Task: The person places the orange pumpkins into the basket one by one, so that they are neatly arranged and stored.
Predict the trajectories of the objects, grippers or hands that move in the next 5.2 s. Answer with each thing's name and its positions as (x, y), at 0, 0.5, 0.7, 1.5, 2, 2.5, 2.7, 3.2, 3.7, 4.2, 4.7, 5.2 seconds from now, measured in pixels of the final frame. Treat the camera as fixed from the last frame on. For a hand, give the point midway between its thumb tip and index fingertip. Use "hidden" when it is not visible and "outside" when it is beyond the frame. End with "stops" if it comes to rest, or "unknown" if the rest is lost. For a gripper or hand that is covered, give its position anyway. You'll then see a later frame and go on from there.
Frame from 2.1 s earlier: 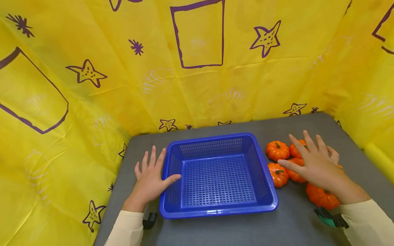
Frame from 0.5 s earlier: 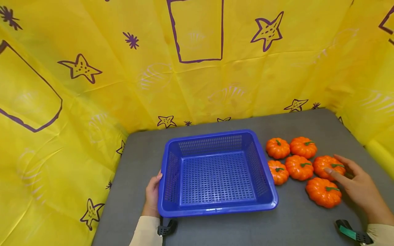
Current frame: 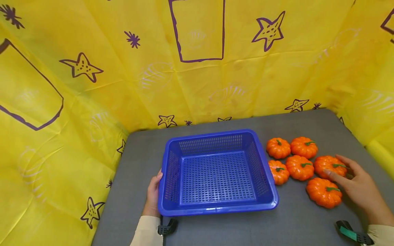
small orange pumpkin: (330, 167) (335, 163) (335, 158) (304, 155) (280, 155) (261, 157) (255, 156) (236, 155) (220, 155) (211, 152) (200, 151) (191, 153)
right hand: (333, 163) (338, 158) (337, 154) (307, 151) (281, 153) (260, 155) (254, 154) (233, 153) (217, 153) (207, 150) (195, 149) (186, 152)

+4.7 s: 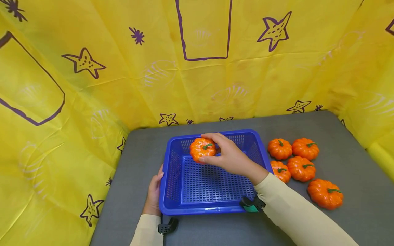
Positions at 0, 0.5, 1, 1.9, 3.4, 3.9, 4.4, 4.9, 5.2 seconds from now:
small orange pumpkin: (203, 150) (194, 152) (189, 153) (190, 161) stops
right hand: (198, 148) (189, 151) (184, 151) (185, 161) (187, 156) (189, 148) (193, 143) (199, 141) (205, 141)

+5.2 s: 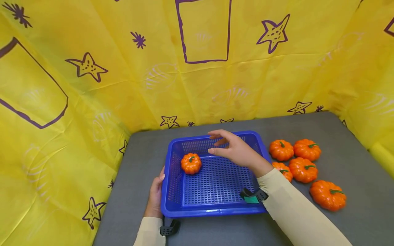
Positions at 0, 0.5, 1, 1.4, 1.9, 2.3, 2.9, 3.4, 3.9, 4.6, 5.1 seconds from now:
right hand: (206, 143) (215, 140) (230, 139) (238, 141) (253, 142) (263, 145) (287, 151) (313, 158) (333, 168) (326, 182) (325, 185)

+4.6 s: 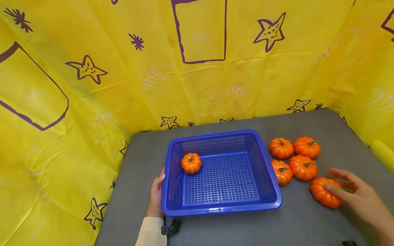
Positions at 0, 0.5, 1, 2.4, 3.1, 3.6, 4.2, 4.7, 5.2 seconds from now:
small orange pumpkin: (328, 192) (327, 192) (330, 190) (318, 175) (301, 170) (287, 169) (269, 171) (258, 175) (250, 180)
right hand: (326, 179) (326, 182) (329, 181) (323, 169) (304, 166) (290, 168) (268, 170) (255, 174) (245, 179)

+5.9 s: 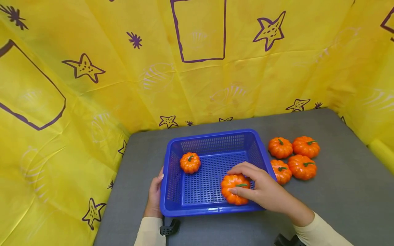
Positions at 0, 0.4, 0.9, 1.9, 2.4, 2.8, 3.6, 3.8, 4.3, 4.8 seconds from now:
small orange pumpkin: (236, 189) (229, 190) (220, 191) (202, 192) (191, 192) (185, 193) (187, 194) stops
right hand: (228, 184) (219, 186) (210, 185) (194, 186) (183, 187) (178, 188) (180, 190) (181, 190) stops

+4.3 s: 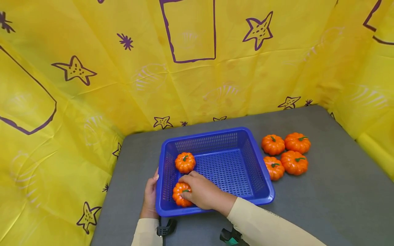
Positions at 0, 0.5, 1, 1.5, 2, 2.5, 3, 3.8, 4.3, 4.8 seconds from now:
right hand: (177, 192) (178, 192) (177, 190) (174, 188) (179, 185) (191, 179) (204, 174) (226, 166) (242, 159) (256, 153)

